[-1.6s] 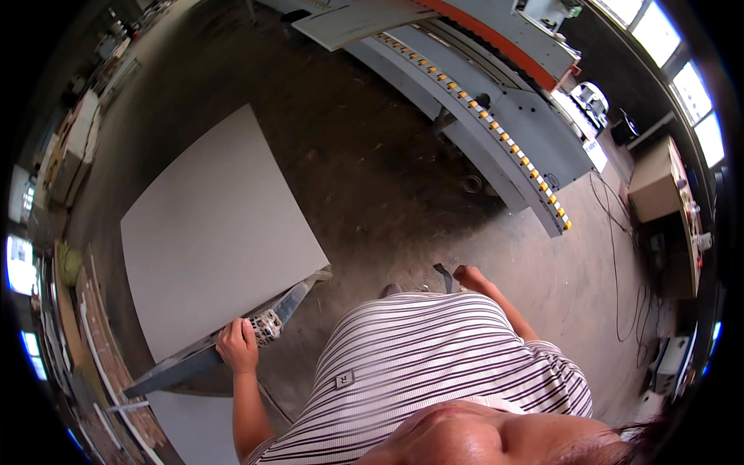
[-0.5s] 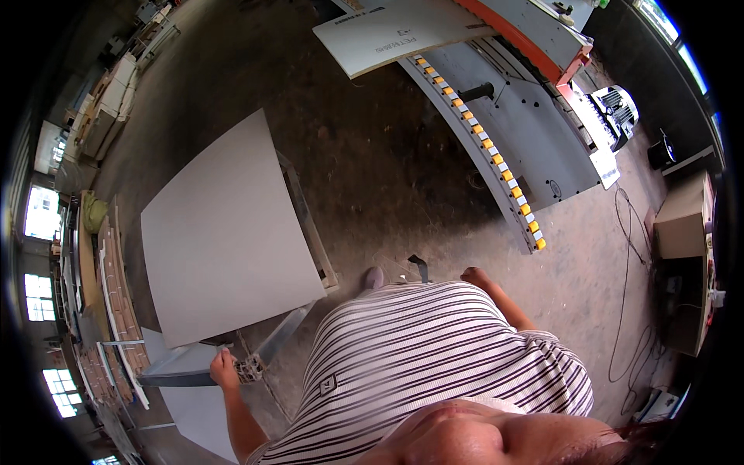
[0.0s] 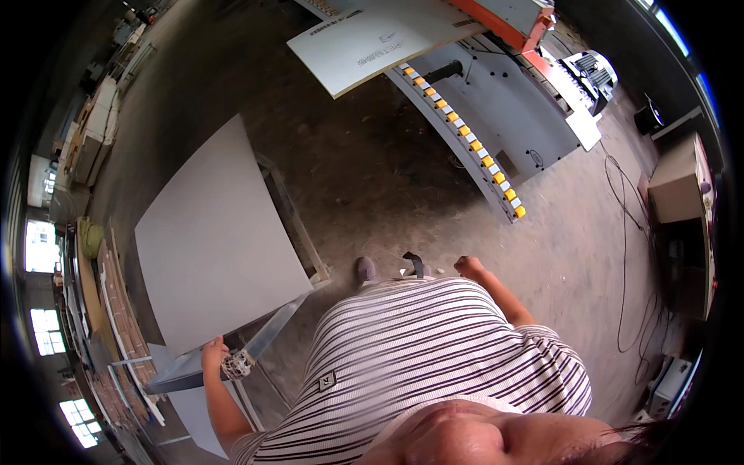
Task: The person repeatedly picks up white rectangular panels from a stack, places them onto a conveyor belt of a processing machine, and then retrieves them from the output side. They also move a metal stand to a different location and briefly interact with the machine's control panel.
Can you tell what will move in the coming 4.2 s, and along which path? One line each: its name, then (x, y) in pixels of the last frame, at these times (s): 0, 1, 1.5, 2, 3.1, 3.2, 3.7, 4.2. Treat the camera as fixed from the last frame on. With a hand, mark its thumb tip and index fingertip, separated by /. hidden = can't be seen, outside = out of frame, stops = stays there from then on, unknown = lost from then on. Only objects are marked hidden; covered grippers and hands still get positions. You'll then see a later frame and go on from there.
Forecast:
metal cart with grey board top: (219, 244) (210, 227) stops
long white rectangular panel: (378, 42) (429, 88) (452, 106) (443, 141) (323, 197) (308, 194) (248, 209) (229, 210)
left hand: (221, 336)/(226, 348) (386, 145)/(390, 144) (402, 175)/(406, 172) (349, 212)/(354, 206) (259, 247)/(257, 256) (254, 237)/(251, 243) (258, 218)/(252, 218) (317, 236)/(318, 237)
right hand: (456, 269)/(457, 270) (481, 306)/(482, 309) (512, 247)/(509, 250) (571, 148)/(584, 146) (415, 150)/(419, 166) (389, 149)/(394, 163) (302, 178)/(305, 174) (448, 257)/(451, 257)

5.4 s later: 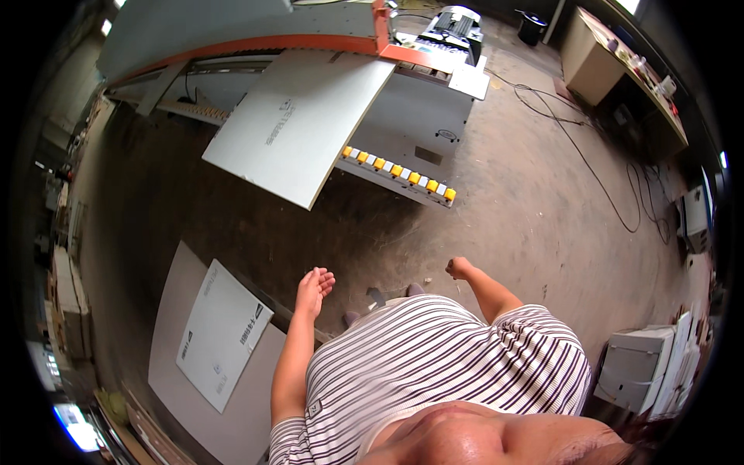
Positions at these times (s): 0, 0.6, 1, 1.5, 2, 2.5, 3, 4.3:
wide white panel: (300, 120) (345, 133) (375, 144) (370, 153) (348, 192) (277, 260) (237, 318) (220, 343)
left hand: (315, 268)/(325, 270) (334, 212)/(344, 214) (371, 228)/(379, 230) (351, 247)/(362, 247) (278, 288)/(292, 292) (252, 349)/(259, 355) (245, 369)/(242, 379) (332, 273)/(338, 275)
right hand: (446, 269)/(450, 271) (454, 272)/(456, 274) (462, 270)/(463, 272) (494, 188)/(493, 189) (445, 112)/(453, 129) (322, 176)/(350, 178) (255, 250)/(270, 251) (440, 269)/(445, 269)

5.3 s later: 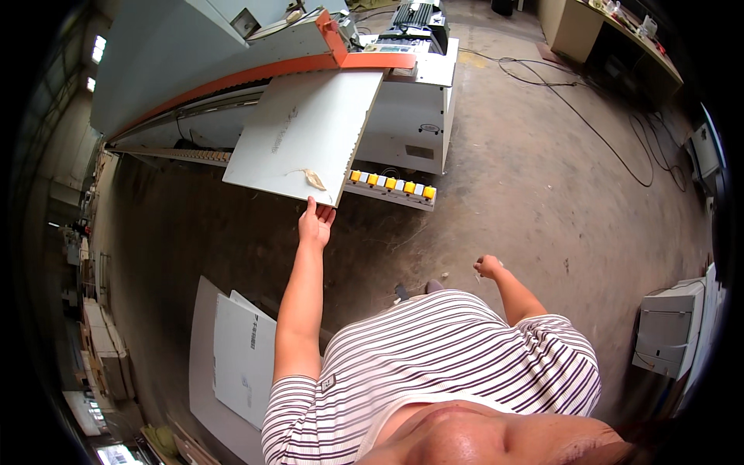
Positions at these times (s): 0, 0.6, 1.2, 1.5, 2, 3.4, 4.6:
white panel with tan scrap: (305, 130) (352, 132) (384, 159) (373, 207) (305, 267) (242, 363) (242, 363)
left hand: (309, 198)/(320, 199) (368, 202)/(372, 199) (375, 251)/(379, 247) (317, 306)/(323, 299) (278, 353)/(290, 356) outside (277, 414)/(283, 416)
right hand: (474, 264)/(478, 265) (484, 255)/(486, 257) (507, 146)/(513, 142) (449, 132)/(462, 143) (336, 196)/(354, 205) (371, 298)/(377, 299) (446, 75)/(457, 63)

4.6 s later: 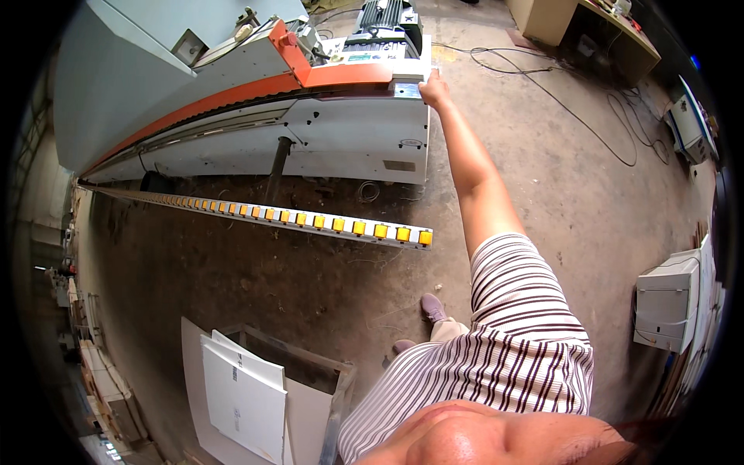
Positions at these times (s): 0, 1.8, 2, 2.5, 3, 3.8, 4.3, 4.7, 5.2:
metal cart with grey board top: (256, 401) (252, 446) (244, 447) (218, 428) (178, 400) (140, 362) (123, 341) (111, 328) (101, 315)
narrow white panel strip: (408, 72) (237, 426) (89, 265) stops
left hand: (288, 450)/(293, 451) outside outside (250, 449)/(236, 448) (202, 463)/(203, 462) (139, 406)/(142, 406) (117, 376)/(119, 376) (106, 356)/(107, 357) (97, 339)/(98, 340)
right hand: (421, 83)/(432, 68) (267, 423)/(250, 405) outside (236, 445)/(237, 433) (173, 390)/(173, 383) (118, 331)/(120, 326) (104, 313)/(106, 309) (96, 300)/(98, 297) (91, 291)/(93, 288)

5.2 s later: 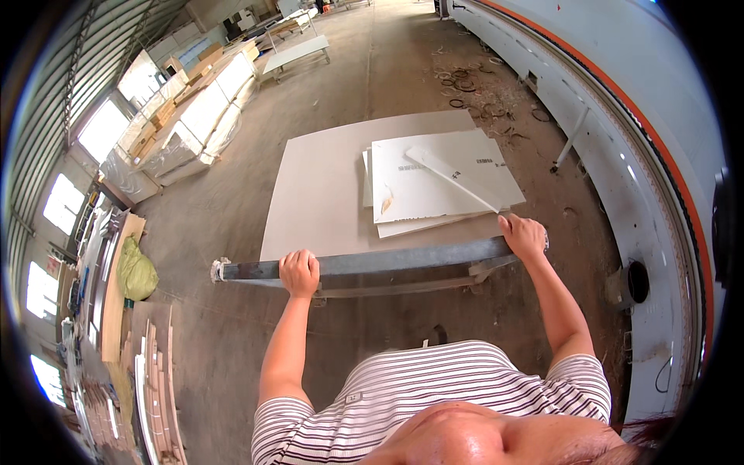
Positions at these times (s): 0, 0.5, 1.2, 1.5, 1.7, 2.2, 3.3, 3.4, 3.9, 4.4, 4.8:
metal cart with grey board top: (378, 186) (378, 125) (380, 82) (380, 70) (381, 63) (384, 51) (390, 32) (390, 30) (394, 25) (392, 20) (390, 18)
left hand: (312, 257)/(310, 260) (331, 134)/(331, 137) (342, 68)/(341, 70) (349, 52)/(348, 53) (352, 45)/(351, 46) (353, 32)/(353, 33) (368, 14)/(368, 15) (370, 13)/(370, 14) (380, 7)/(379, 7) (377, 5)/(377, 6) (375, 3)/(374, 4)
right hand: (503, 218)/(515, 229) (462, 110)/(472, 118) (426, 52)/(432, 56) (423, 39)/(428, 42) (420, 33)/(424, 36) (408, 22)/(412, 25) (409, 8)/(411, 9) (409, 7)/(411, 9) (415, 3)/(417, 5) (409, 0)/(411, 2) outside

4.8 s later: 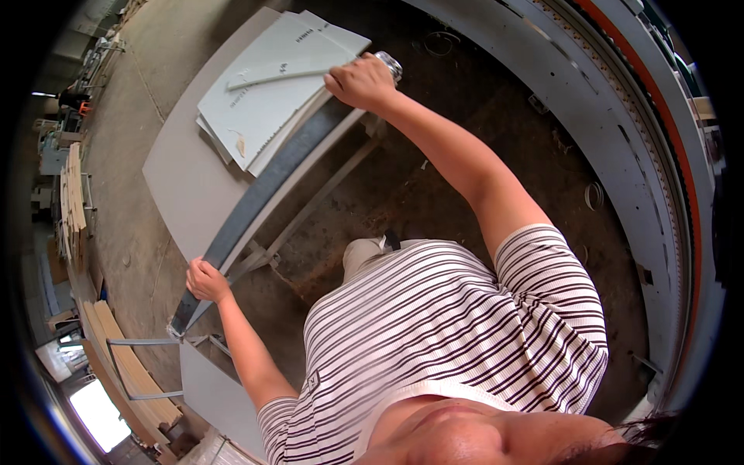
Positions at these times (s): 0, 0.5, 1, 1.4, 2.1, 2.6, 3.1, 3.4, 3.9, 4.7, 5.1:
metal cart with grey board top: (244, 134) (213, 75) (199, 48) (236, 29) (278, 5) (277, 19) outside (240, 84) stops
narrow white panel strip: (282, 72) (282, 72) (282, 72) (282, 72) (282, 72) (282, 72) (282, 72) (282, 72) (282, 72) outside outside
left hand: (199, 261)/(201, 258) (176, 161)/(178, 162) (150, 146)/(153, 146) (154, 144)/(158, 149) (165, 111)/(168, 131) (232, 63)/(233, 80) (275, 21)/(272, 33) (278, 16)/(276, 26) (288, 20)/(277, 36) outside outside
right hand: (329, 78)/(344, 84) (290, 17)/(299, 16) (240, 20)/(254, 20) (248, 15)/(266, 20) outside outside outside outside outside outside outside

